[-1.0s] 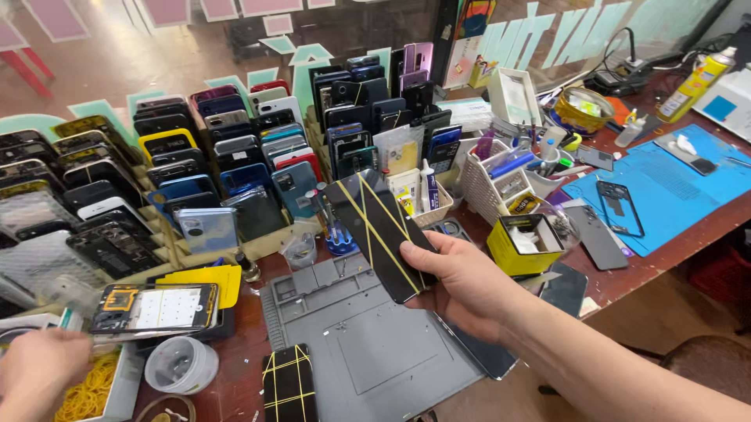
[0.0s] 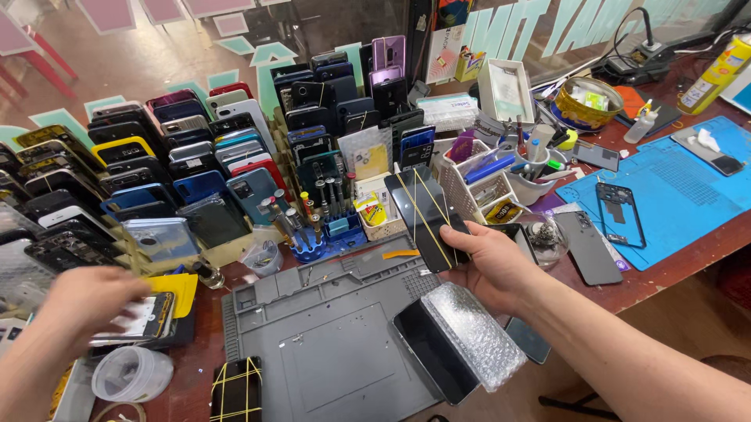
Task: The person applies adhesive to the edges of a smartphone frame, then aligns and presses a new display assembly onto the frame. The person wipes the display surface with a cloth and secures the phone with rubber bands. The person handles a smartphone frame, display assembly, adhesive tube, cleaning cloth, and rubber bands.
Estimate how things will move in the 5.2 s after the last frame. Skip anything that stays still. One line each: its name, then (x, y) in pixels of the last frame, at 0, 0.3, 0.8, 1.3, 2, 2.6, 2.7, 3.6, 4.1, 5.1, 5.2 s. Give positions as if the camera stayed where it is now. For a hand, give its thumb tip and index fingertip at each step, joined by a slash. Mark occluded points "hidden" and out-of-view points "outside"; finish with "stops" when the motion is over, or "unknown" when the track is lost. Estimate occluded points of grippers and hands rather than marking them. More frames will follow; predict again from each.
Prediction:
black smartphone wrapped in rubber bands: (428, 218) (439, 209) (441, 232) (432, 247) (414, 242) (372, 236) (373, 234) (415, 224) (407, 230) (414, 177) (411, 187)
yellow rubber band: hidden hidden (441, 201) (425, 217) (415, 220) (434, 254) (438, 250) (432, 146) (418, 154) (412, 166) (409, 175)
left hand: (149, 285)/(145, 291) (380, 211)/(386, 211) (436, 208)/(439, 213) (422, 226)/(431, 220) (408, 221)/(415, 219) (370, 204)/(388, 195) (366, 195)/(383, 198) (424, 180)/(425, 159) (416, 188)/(412, 155) (388, 144)/(400, 140) (380, 151)/(393, 148)
right hand: (447, 227)/(436, 229) (458, 217)/(445, 214) (454, 203)/(450, 194) (445, 214)/(439, 217) (424, 216)/(418, 218) (435, 252)/(436, 257) (441, 246)/(441, 250) (444, 129)/(444, 136) (434, 140)/(430, 149) (438, 203)/(425, 206) (470, 196)/(445, 191)

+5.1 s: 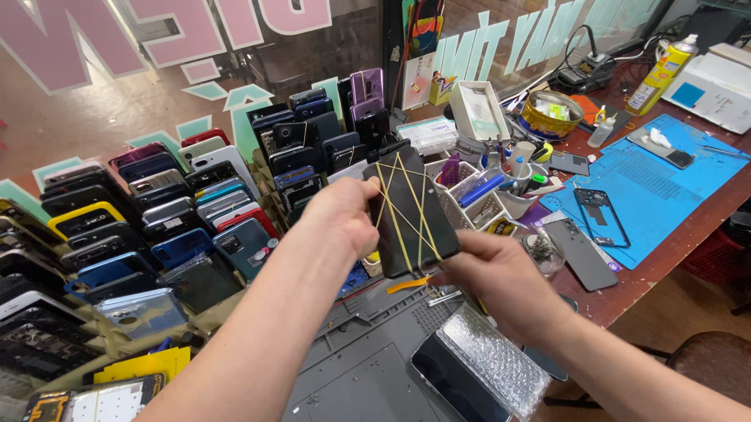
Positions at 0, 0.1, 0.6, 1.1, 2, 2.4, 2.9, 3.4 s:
black smartphone wrapped in rubber bands: (410, 212) (403, 219) (411, 195) (410, 207) (417, 217) (401, 198) (424, 214) (426, 221)
yellow rubber band: (406, 202) (400, 207) (410, 187) (407, 201) (418, 216) (398, 192) (422, 209) (425, 215)
left hand: (374, 178)/(386, 172) (367, 186)/(380, 181) (389, 176)/(402, 165) (402, 206)/(413, 207) (398, 215)/(406, 224) (400, 218)/(403, 203) (396, 188)/(397, 176) (406, 191)/(409, 186)
right hand: (446, 243)/(432, 246) (474, 230)/(447, 226) (453, 222)/(433, 232) (459, 189)/(449, 216) (445, 214)/(435, 201) (450, 224)/(432, 220) (449, 206)/(432, 202) (449, 194)/(436, 180)

